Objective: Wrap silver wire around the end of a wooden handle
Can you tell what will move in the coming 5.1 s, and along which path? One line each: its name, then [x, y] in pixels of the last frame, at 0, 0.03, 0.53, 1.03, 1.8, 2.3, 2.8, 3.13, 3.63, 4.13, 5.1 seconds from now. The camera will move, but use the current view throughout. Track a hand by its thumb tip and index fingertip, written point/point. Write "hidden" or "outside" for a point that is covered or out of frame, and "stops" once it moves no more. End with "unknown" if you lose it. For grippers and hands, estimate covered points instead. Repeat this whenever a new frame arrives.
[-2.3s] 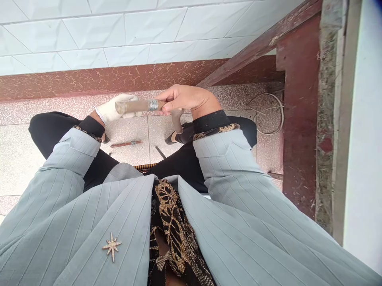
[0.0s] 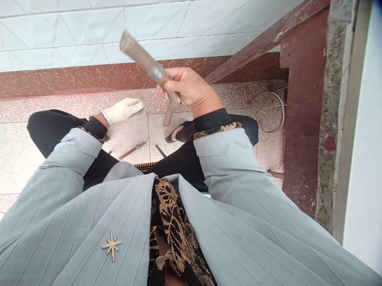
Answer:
wooden handle with wire wrapping: [159, 74] [160, 65] [156, 118] [158, 73] [156, 110] [158, 86] [155, 88] [160, 76] [153, 121] [155, 104] [160, 95]
coil of silver wire: [140, 110] [140, 111] [134, 107] [137, 107] [134, 105] [140, 112] [139, 113] [138, 114] [131, 119] [134, 127] [131, 118]
left hand: [148, 107]/[139, 116] [148, 109]/[140, 117] [136, 105]/[130, 110] [147, 102]/[137, 112] [137, 101]/[132, 107] [144, 111]/[137, 117] unknown
right hand: [153, 85]/[157, 88] [153, 79]/[157, 84] [155, 123]/[160, 123] [153, 85]/[158, 88] [152, 117]/[153, 118] [149, 93]/[155, 95] [153, 102]/[152, 99] [146, 83]/[152, 85] [157, 125]/[153, 126] [148, 110]/[147, 109] [150, 104]/[150, 108]

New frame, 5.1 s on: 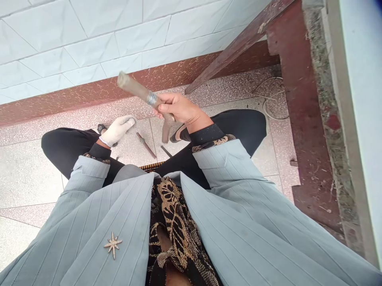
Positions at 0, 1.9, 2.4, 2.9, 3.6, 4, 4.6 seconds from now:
wooden handle with wire wrapping: [153, 100] [151, 122] [154, 123] [148, 112] [153, 127] [152, 131] [156, 133]
right hand: [144, 110]/[146, 113] [149, 126]/[140, 124] [158, 130]/[155, 132] [146, 111]/[141, 111] [158, 130]/[156, 132] [151, 137]/[148, 136] [162, 135]/[158, 138]

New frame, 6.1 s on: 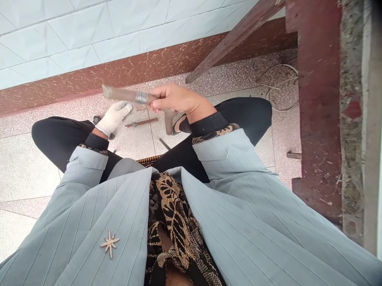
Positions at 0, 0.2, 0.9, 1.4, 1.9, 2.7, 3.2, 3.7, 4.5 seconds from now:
wooden handle with wire wrapping: [144, 98] [151, 83] [150, 129] [147, 91] [149, 90] [144, 104] [150, 124] [152, 130] [154, 132]
coil of silver wire: [128, 110] [137, 120] [130, 117] [135, 112] [136, 114] [131, 109] [135, 115] [137, 119] [139, 124]
left hand: [135, 109]/[132, 116] [141, 121]/[139, 125] [132, 116]/[130, 120] [143, 110]/[137, 118] [143, 105]/[136, 117] [140, 105]/[135, 109] [134, 117]/[137, 119] [136, 122]/[138, 123] [141, 127]/[144, 129]
right hand: [142, 107]/[143, 110] [141, 89]/[144, 92] [154, 133]/[152, 134] [142, 98]/[150, 103] [145, 86]/[149, 104] [137, 103]/[133, 106] [148, 133]/[143, 133] [151, 136]/[142, 135] [152, 138]/[142, 138]

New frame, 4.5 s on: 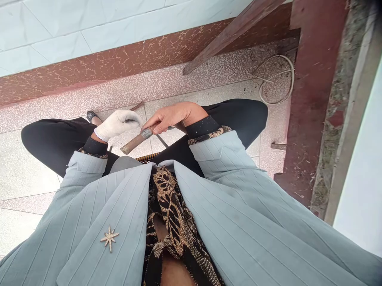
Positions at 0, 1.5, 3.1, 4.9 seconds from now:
wooden handle with wire wrapping: [151, 130] [144, 106] hidden [151, 62]
coil of silver wire: [135, 122] hidden hidden [135, 96]
right hand: [149, 138]/[139, 136] [138, 115]/[137, 113] unknown

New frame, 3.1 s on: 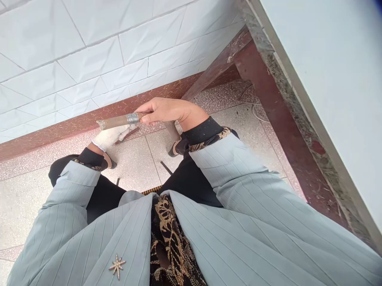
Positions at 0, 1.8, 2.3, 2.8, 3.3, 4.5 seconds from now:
wooden handle with wire wrapping: hidden [147, 108] [144, 110] [144, 106] [146, 145] [145, 141]
coil of silver wire: hidden [135, 135] [127, 128] [130, 134] stops
left hand: [137, 121]/[126, 130] [139, 138]/[136, 141] [135, 129]/[129, 132] [134, 137]/[132, 139] [138, 140]/[133, 141] [135, 136]/[131, 137]

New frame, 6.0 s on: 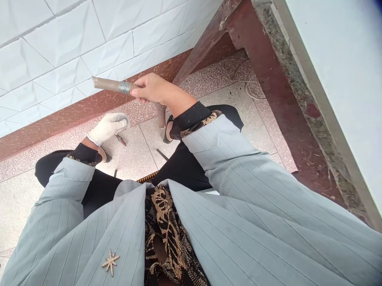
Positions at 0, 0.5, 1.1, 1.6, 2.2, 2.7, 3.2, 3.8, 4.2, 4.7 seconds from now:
wooden handle with wire wrapping: [131, 89] [133, 98] [129, 79] [137, 102] [132, 102] [136, 107] [129, 97] [138, 110] [138, 128] [134, 98]
coil of silver wire: [124, 122] [124, 124] [120, 119] [124, 125] [118, 120] [123, 125] [119, 119] [127, 130] [121, 125] [126, 124]
left hand: [130, 125]/[126, 128] [129, 128]/[125, 130] [129, 116]/[123, 123] [131, 130]/[126, 132] [125, 115]/[118, 120] [132, 128]/[124, 130] [126, 114]/[121, 123] [132, 130]/[125, 136] [130, 123]/[120, 129] [130, 123]/[126, 129]
right hand: [118, 94]/[134, 98] [131, 105]/[133, 105] [118, 87]/[133, 92] [140, 108]/[144, 105] [129, 113]/[137, 110] [140, 113]/[143, 109] [125, 107]/[134, 105] [142, 115]/[143, 113] [142, 132]/[144, 132] [135, 104]/[135, 104]

